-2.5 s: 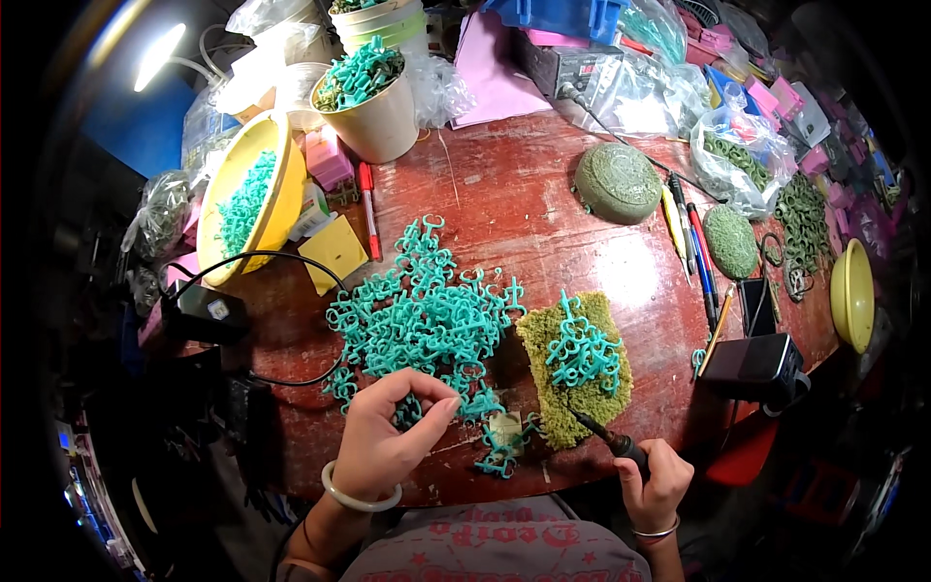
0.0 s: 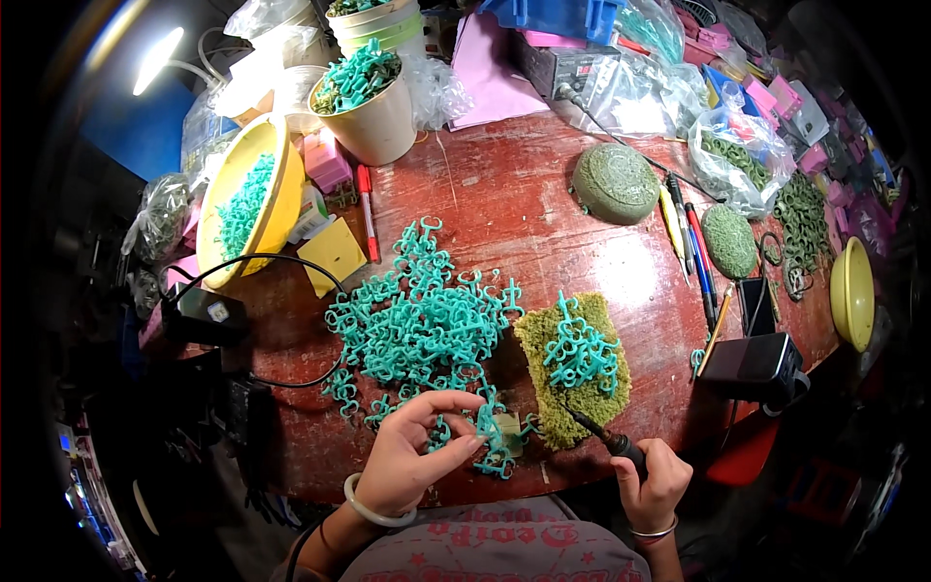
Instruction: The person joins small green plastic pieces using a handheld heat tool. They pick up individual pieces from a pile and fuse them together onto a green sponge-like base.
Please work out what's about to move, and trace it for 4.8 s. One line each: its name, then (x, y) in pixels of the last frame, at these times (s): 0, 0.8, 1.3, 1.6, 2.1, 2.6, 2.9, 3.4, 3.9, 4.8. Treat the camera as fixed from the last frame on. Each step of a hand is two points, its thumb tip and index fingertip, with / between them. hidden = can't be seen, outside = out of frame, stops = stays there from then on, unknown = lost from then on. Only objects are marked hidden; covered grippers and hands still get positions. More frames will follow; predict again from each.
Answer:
black soldering iron: (617, 442) (605, 443) (600, 443) (555, 439) (554, 434) (620, 447) (604, 457) (584, 455) (581, 455) (576, 457)
small green plastic ring cluster: (487, 419) (498, 433) (500, 433) (517, 445) (515, 438) (505, 427) stops
left hand: (480, 443)/(477, 403) (479, 462)/(486, 408) (482, 453)/(490, 409) (503, 460)/(510, 416) (497, 458)/(502, 413) (491, 449)/(499, 405) (497, 451)/(503, 406) stops
right hand: (604, 457)/(637, 456) (594, 456)/(627, 452) (589, 461)/(620, 454) (540, 462)/(576, 443) (548, 453)/(573, 442) (613, 466)/(643, 457) (590, 471)/(621, 463) (572, 470)/(605, 462) stops

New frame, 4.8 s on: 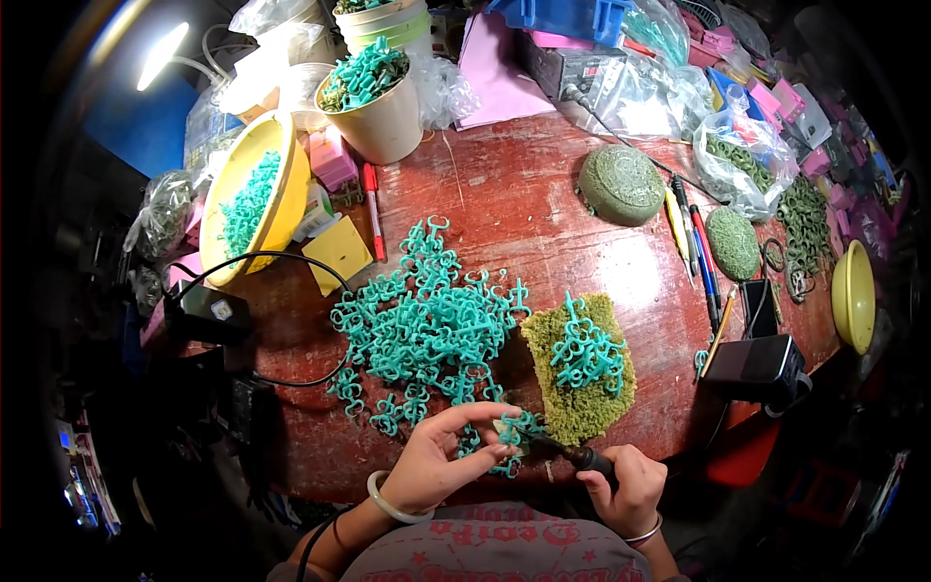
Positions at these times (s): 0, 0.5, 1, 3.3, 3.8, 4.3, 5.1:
black soldering iron: (580, 457) (580, 457) (580, 458) hidden (583, 464) (588, 467) (619, 447)

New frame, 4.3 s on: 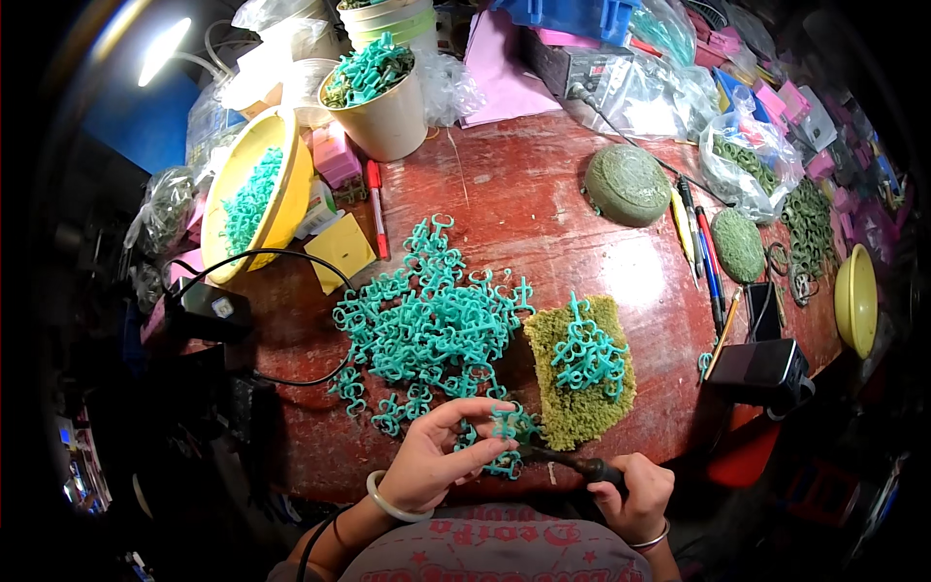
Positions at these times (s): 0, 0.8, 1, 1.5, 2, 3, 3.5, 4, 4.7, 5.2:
black soldering iron: (591, 469) (621, 449) (615, 444) (614, 445) (616, 447) (585, 465) (584, 464) (587, 464) (612, 443) (611, 445)
right hand: (578, 485)/(611, 473) (609, 463)/(641, 461) (606, 461)/(639, 459) (605, 462)/(638, 460) (605, 462)/(639, 461) (569, 482)/(604, 470) (571, 480)/(604, 469) (572, 480)/(606, 470) (606, 461)/(637, 457) (602, 460)/(634, 455)

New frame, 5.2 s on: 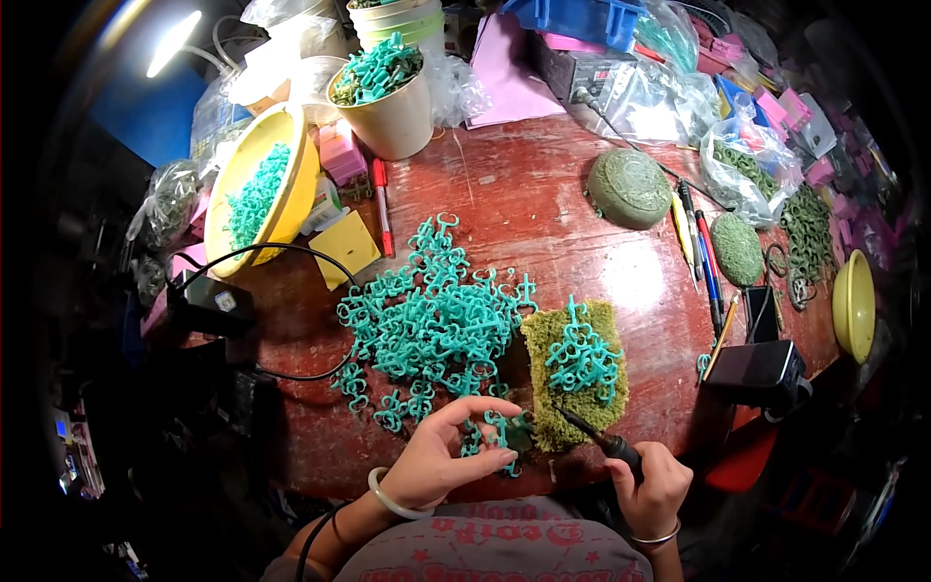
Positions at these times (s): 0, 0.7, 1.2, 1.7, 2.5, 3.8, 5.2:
black soldering iron: (611, 444) (613, 450) (606, 442) (606, 443) (605, 443) (600, 462) (609, 446)
left hand: (513, 461)/(518, 412) (511, 464)/(515, 420) (482, 448)/(475, 442) (480, 421)/(488, 411) (467, 441)/(471, 434) (503, 458)/(511, 421) (506, 463)/(512, 420)
right hand: (601, 459)/(633, 454) (598, 463)/(631, 458) (597, 460)/(628, 455) (595, 459)/(628, 454) (596, 459)/(628, 455) (586, 476)/(617, 468) (598, 462)/(629, 457)

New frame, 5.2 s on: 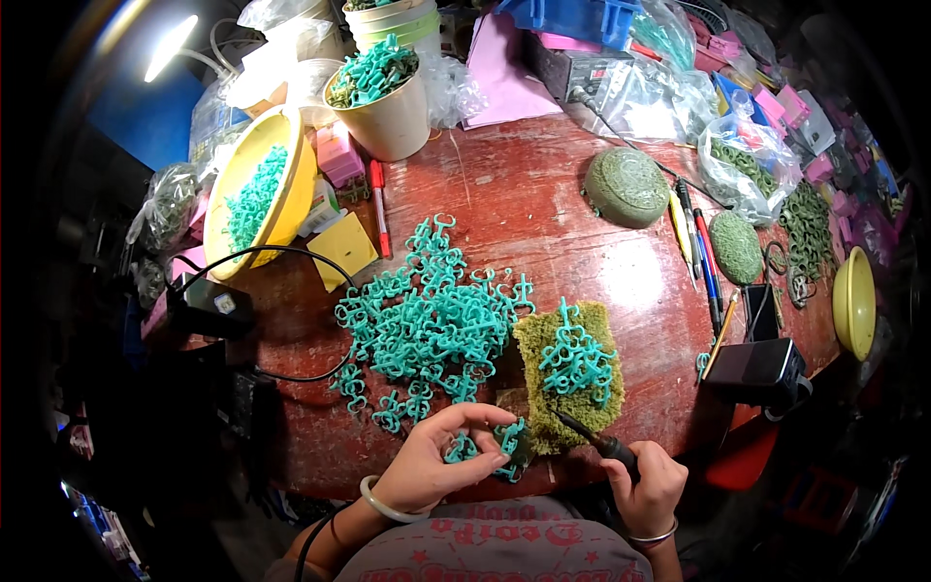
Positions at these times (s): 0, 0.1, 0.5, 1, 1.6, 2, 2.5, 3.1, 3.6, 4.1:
black soldering iron: (608, 445) (609, 447) (640, 442) (629, 441) (624, 440) stops
small green plastic ring cluster: (508, 438) (507, 438) (576, 373) (571, 374) hidden hidden hidden hidden hidden hidden
small green plastic ring cluster: hidden hidden hidden hidden hidden hidden hidden (465, 401) (465, 406) (502, 407)
left hand: (503, 464)/(509, 421) (502, 464)/(508, 421) (555, 408)/(563, 361) (446, 415)/(444, 408) (474, 407)/(469, 396) (469, 397)/(463, 397) (470, 405)/(464, 401) (449, 403)/(439, 404) (431, 401)/(441, 406) (475, 418)/(478, 434)
right hand: (596, 462)/(628, 456) (597, 462)/(628, 458) (629, 456)/(640, 456) (617, 457)/(636, 454) (611, 456)/(634, 454) (608, 456)/(632, 454) stops

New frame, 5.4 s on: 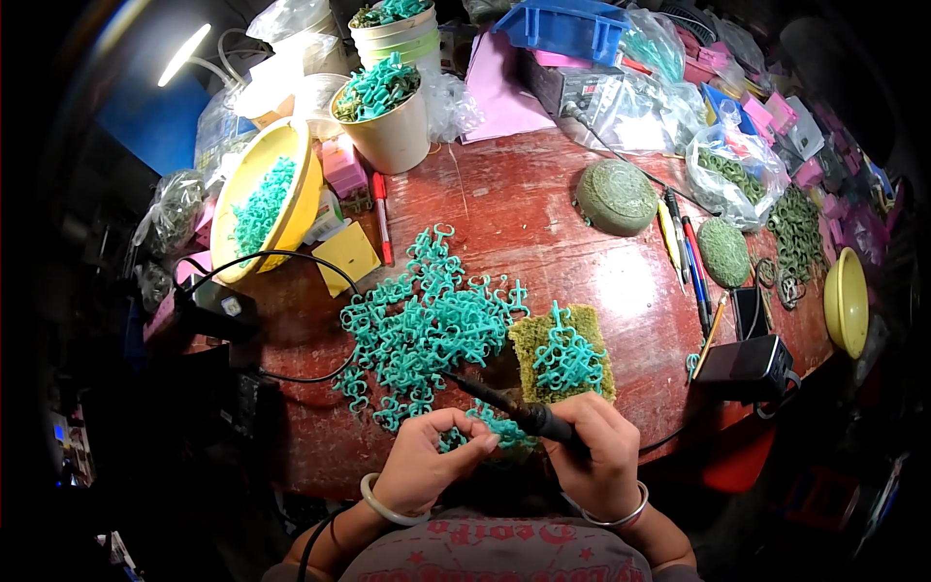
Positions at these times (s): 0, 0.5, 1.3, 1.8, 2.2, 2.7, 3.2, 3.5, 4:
black soldering iron: (529, 416) (529, 413) (504, 420) (523, 411) (516, 412) (518, 412) (569, 417) (612, 463) (578, 457)
left hand: (490, 439)/(482, 440) (484, 439)/(482, 441) (489, 446)/(480, 440) (483, 443)/(479, 442) (481, 440)/(475, 437) (475, 436)/(467, 432) (476, 439)/(462, 430) (488, 440)/(484, 413) (495, 447)/(498, 411)
right hand: (549, 431)/(546, 416) (549, 429)/(544, 409) (512, 441)/(522, 425) (524, 430)/(536, 422) (523, 431)/(535, 424) (526, 431)/(536, 422) (557, 438)/(575, 415) (599, 479)/(630, 467) (568, 470)/(597, 463)

